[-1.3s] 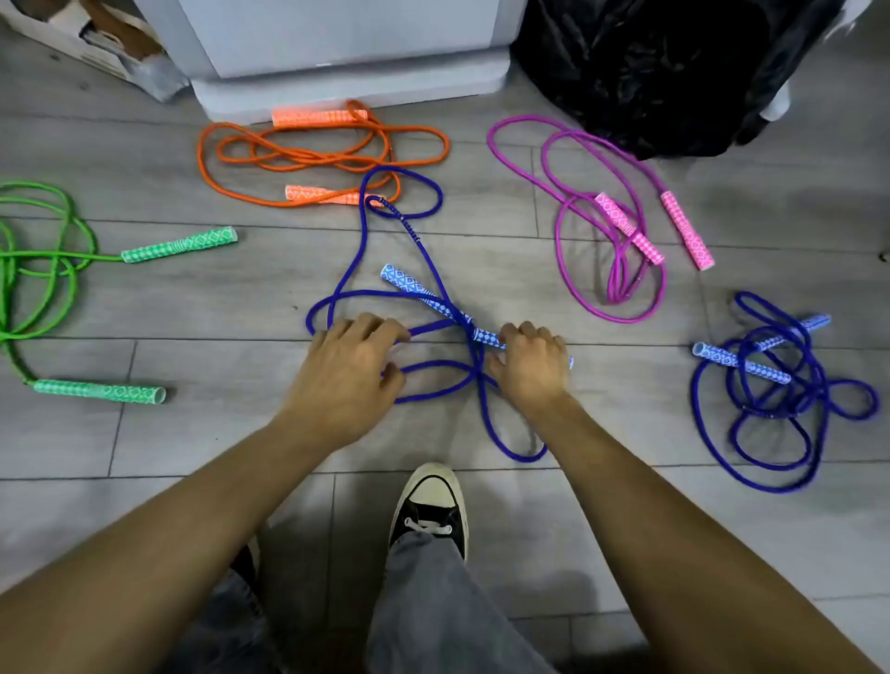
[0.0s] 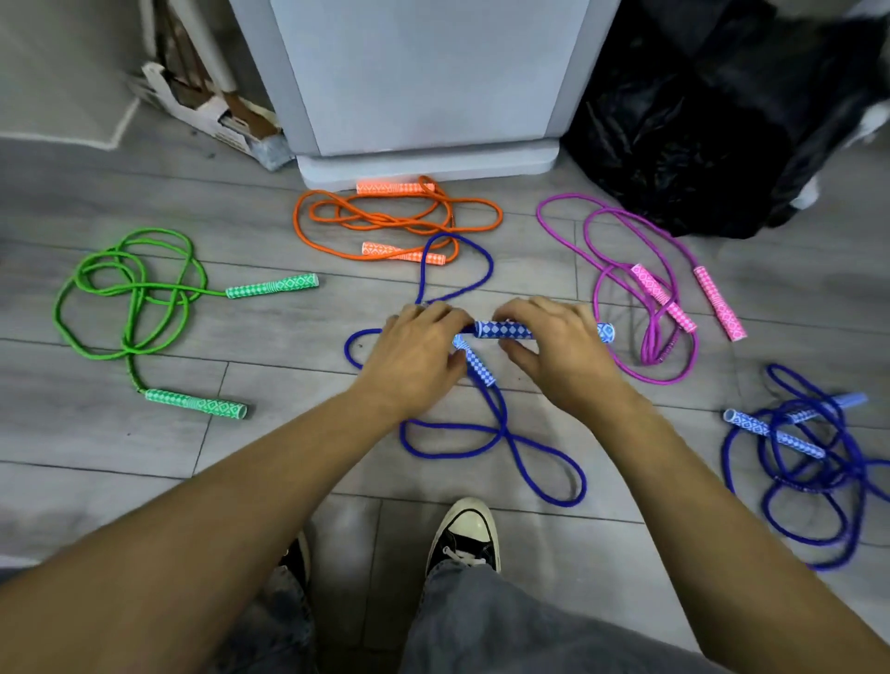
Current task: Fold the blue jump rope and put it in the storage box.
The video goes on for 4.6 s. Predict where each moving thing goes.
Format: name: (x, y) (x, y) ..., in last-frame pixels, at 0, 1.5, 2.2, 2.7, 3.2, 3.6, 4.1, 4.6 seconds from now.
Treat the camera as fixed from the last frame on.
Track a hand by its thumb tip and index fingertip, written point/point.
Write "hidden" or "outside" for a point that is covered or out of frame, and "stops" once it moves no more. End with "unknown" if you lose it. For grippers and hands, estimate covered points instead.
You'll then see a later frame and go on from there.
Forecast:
blue jump rope with patterned handles: (476, 367) (315, 478) (363, 446) (238, 372) (154, 239) outside outside (85, 147)
left hand: (462, 347)/(465, 323) (119, 151)/(201, 112) outside/(6, 60) (92, 47)/(155, 80) (62, 10)/(142, 12) outside outside (91, 51)/(140, 154)
right hand: (505, 337)/(499, 319) (134, 24)/(108, 81) (462, 13)/(432, 88) outside/(97, 91) (51, 59)/(95, 127) (116, 184)/(153, 280) (193, 110)/(217, 193) (82, 20)/(120, 111)

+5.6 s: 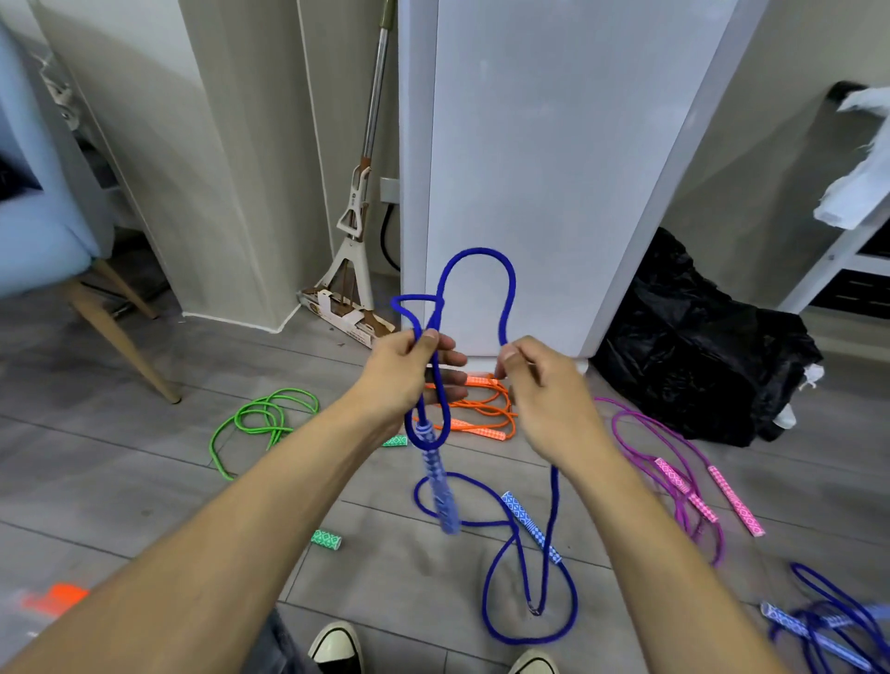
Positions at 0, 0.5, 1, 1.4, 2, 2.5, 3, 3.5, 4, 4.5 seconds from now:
blue jump rope with patterned handles: (432, 361) (463, 350) (347, 335) (387, 302) (467, 359) (372, 300) (413, 355) (459, 357) (402, 345) (350, 338)
left hand: (435, 333)/(454, 349) (467, 352)/(480, 370) (320, 303)/(328, 301) (394, 307)/(406, 318) (477, 363)/(473, 384) (384, 297)/(390, 317) (420, 318)/(440, 327) (473, 352)/(485, 360) (396, 310)/(409, 311) (354, 278)/(361, 292)
right hand: (502, 349)/(496, 379) (471, 369)/(452, 384) (465, 418)/(470, 455) (494, 379)/(495, 406) (483, 366)/(492, 396) (530, 362)/(531, 392) (535, 338)/(520, 363) (490, 348)/(491, 353) (463, 379)/(455, 397) (543, 364)/(542, 388)

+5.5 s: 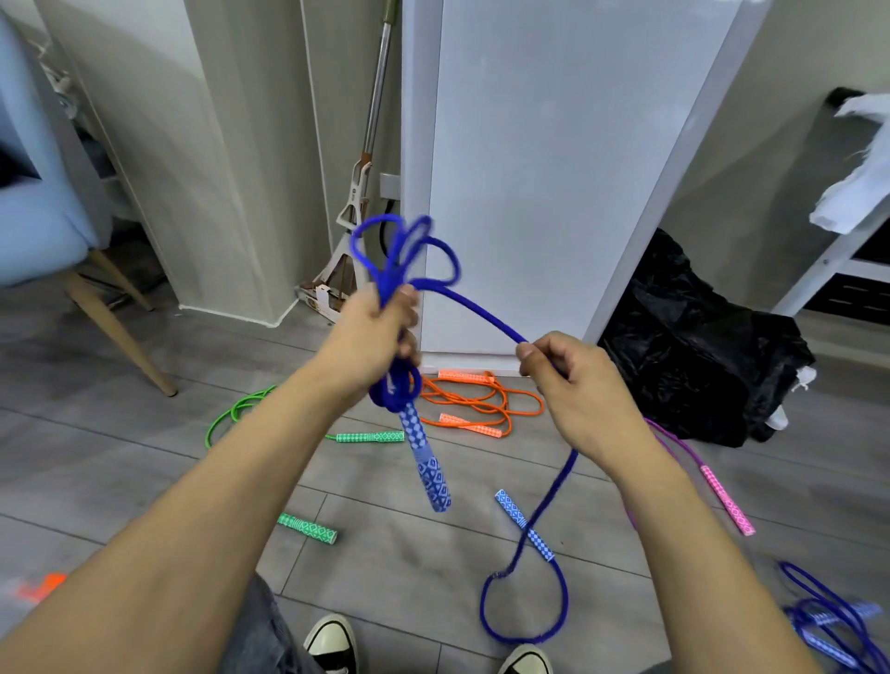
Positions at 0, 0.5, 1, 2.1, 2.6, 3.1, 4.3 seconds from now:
blue jump rope with patterned handles: (392, 306) (392, 334) (461, 351) (375, 295) (480, 347) (407, 318) (368, 298)
left hand: (408, 290)/(413, 305) (406, 299)/(420, 312) (482, 347)/(478, 368) (399, 289)/(407, 306) (495, 358)/(494, 370) (421, 320)/(418, 329) (380, 289)/(386, 304)
right hand: (521, 344)/(522, 373) (544, 337)/(529, 362) (481, 367)/(475, 391) (500, 371)/(500, 394) (504, 353)/(504, 371) (531, 355)/(527, 376) (547, 344)/(536, 369)

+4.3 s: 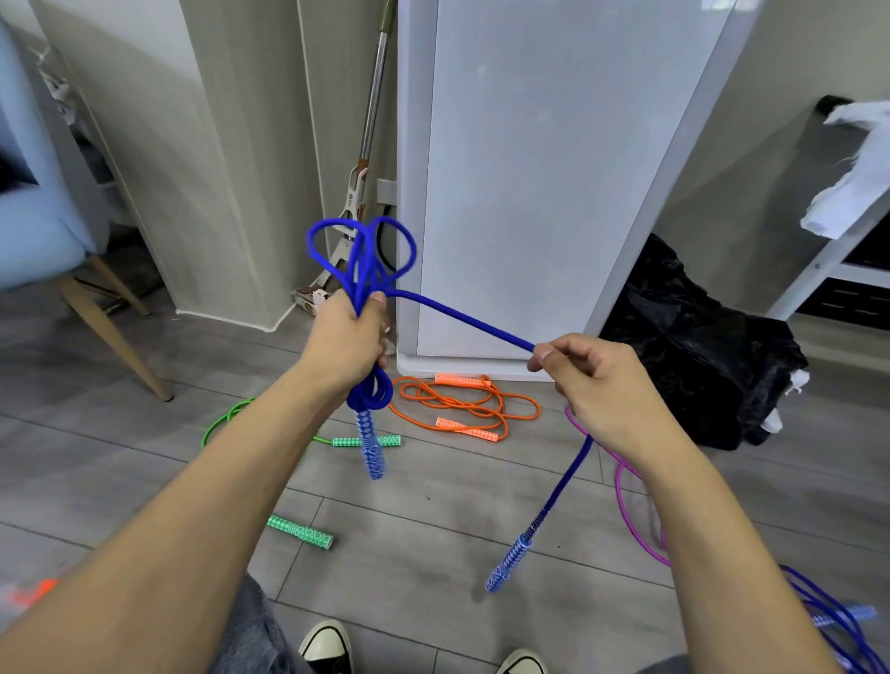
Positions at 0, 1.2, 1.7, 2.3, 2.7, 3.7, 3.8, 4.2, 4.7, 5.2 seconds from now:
blue jump rope with patterned handles: (362, 303) (447, 351) (449, 351) (350, 329) (412, 353) (446, 328) (428, 327) (414, 322) (400, 320) (466, 439)
left hand: (374, 293)/(380, 308) (465, 343)/(471, 357) (474, 344)/(474, 364) (367, 303)/(367, 311) (415, 355)/(412, 374) (458, 339)/(467, 343) (438, 327)/(428, 327) (395, 310)/(406, 322) (372, 287)/(373, 303) (469, 397)/(466, 406)
right hand: (539, 348)/(528, 372) (483, 364)/(476, 392) (471, 367)/(467, 389) (488, 400)/(492, 420) (531, 354)/(532, 364) (509, 376)/(494, 389) (495, 384)/(475, 395) (470, 393)/(450, 403) (447, 406)/(440, 420) (509, 359)/(512, 363)

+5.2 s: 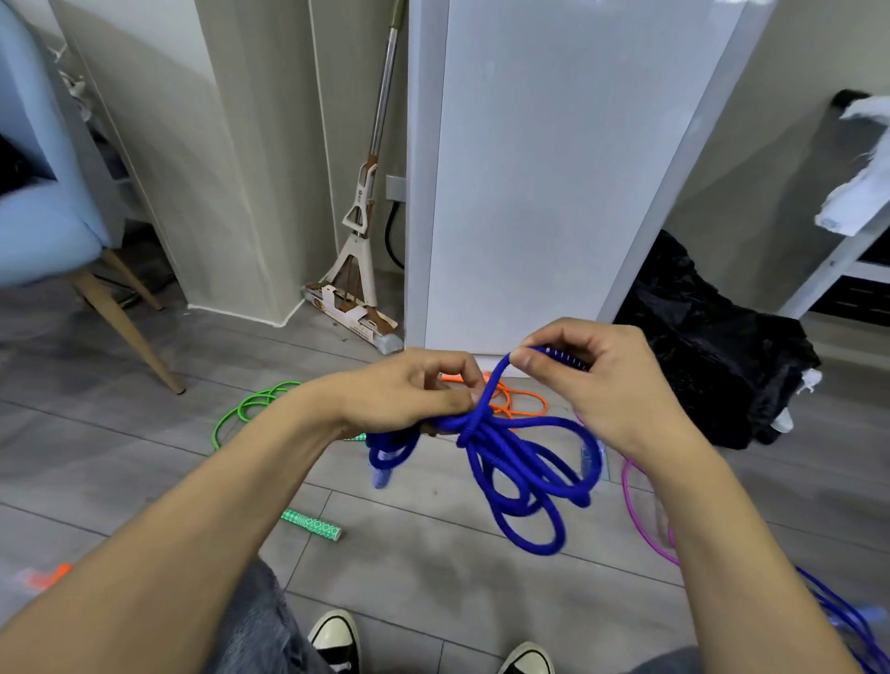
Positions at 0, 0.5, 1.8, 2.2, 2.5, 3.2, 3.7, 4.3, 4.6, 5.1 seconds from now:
blue jump rope with patterned handles: (476, 431) (451, 327) (454, 347) (453, 335) (462, 320) (461, 319) (469, 349) (456, 330) (446, 324) (440, 338)
left hand: (479, 389)/(475, 398) (425, 310)/(437, 315) (448, 359)/(480, 356) (446, 348)/(479, 344) (451, 338)/(482, 330) (452, 333)/(470, 318) (456, 364)/(471, 343) (442, 341)/(463, 336) (439, 338)/(459, 332) (441, 327)/(458, 330)
right hand: (519, 352)/(521, 356) (489, 366)/(466, 389) (549, 295)/(550, 309) (557, 292)/(561, 314) (559, 295)/(570, 317) (546, 326)/(551, 335) (538, 333)/(535, 336) (536, 337)/(536, 348) (512, 335)/(514, 342) (454, 375)/(457, 386)

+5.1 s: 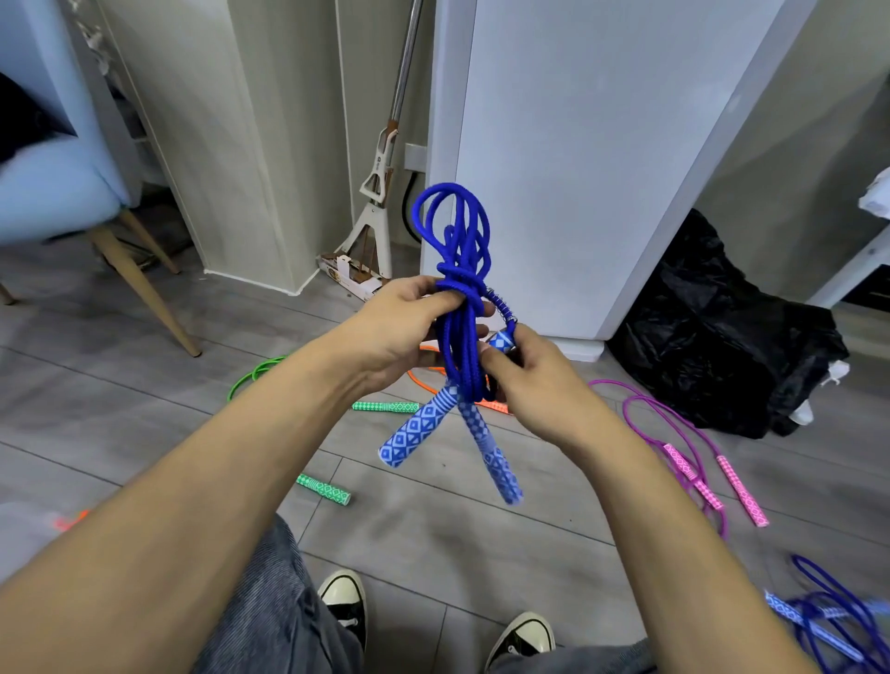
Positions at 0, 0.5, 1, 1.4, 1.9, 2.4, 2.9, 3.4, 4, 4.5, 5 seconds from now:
blue jump rope with patterned handles: (462, 303) (453, 298) (417, 286) (395, 298) (446, 303) (437, 325) (407, 320) (391, 316) (410, 340) (441, 396) (412, 364)
left hand: (464, 292)/(480, 296) (456, 295)/(457, 289) (416, 270)/(419, 276) (390, 278)/(401, 279) (431, 283)/(459, 285) (463, 286)/(460, 315) (415, 339)/(415, 321) (393, 329)/(389, 318) (404, 348)/(409, 315) (471, 395)/(465, 350) (401, 401)/(407, 342)
right hand: (475, 341)/(476, 354) (509, 335)/(502, 340) (472, 380)/(469, 395) (470, 422)/(478, 444) (444, 368)/(466, 346) (478, 372)/(474, 363) (486, 376)/(504, 377) (490, 387)/(505, 387) (493, 399)/(495, 382) (477, 410)/(502, 361) (431, 399)/(428, 342)

